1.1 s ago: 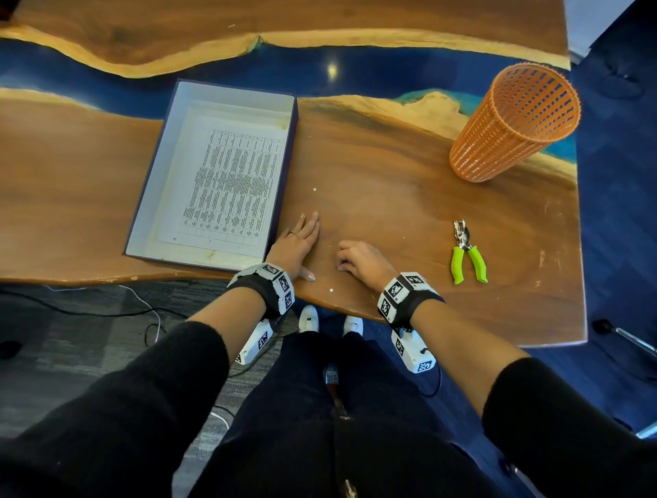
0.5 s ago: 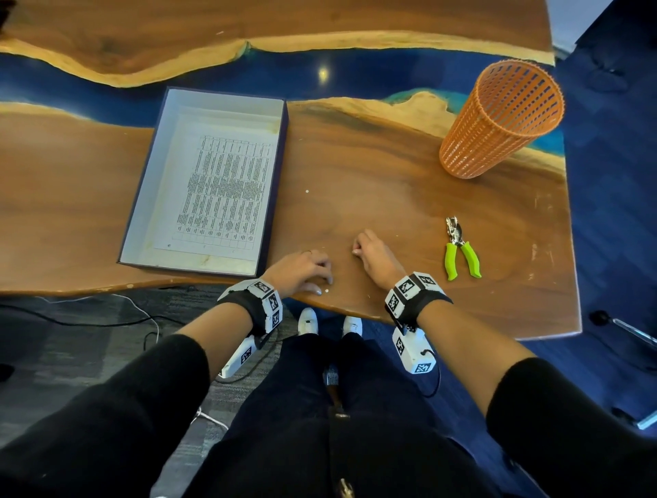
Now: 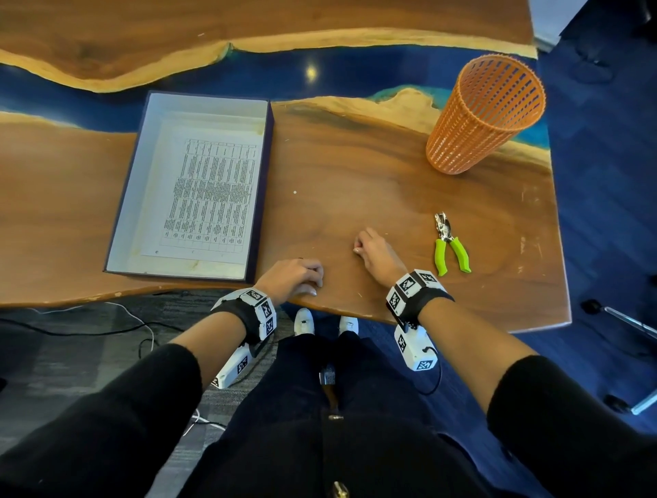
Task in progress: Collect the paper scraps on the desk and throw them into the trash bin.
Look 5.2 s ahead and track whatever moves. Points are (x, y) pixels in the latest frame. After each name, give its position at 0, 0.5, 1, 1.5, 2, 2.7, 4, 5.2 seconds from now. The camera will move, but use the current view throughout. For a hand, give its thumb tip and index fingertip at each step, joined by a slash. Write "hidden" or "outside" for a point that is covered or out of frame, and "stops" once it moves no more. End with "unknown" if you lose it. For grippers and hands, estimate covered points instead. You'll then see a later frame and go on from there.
left hand: (319, 294)/(316, 290) (312, 293)/(311, 292) (312, 291)/(308, 294) (316, 283)/(314, 285) (405, 138)/(400, 139) (485, 66)/(480, 76) (310, 233)/(275, 181) (306, 235)/(277, 179)
right hand: (357, 248)/(358, 250) (358, 247)/(358, 248) (357, 246)/(358, 247) (358, 243)/(359, 244) (439, 146)/(440, 147) (517, 82)/(505, 89) (295, 193)/(297, 195) (317, 168)/(316, 165)

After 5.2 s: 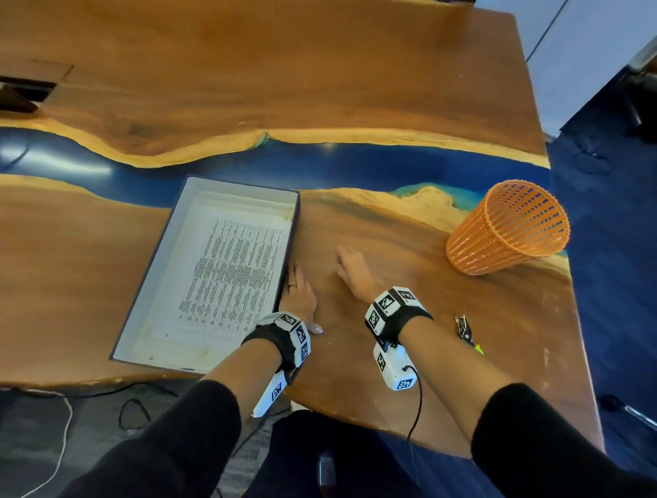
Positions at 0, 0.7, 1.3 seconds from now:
left hand: (322, 329)/(298, 269) (368, 341)/(382, 286) (368, 343)/(383, 289)
right hand: (340, 263)/(338, 258) (516, 210)/(512, 208) (533, 218)/(519, 216)

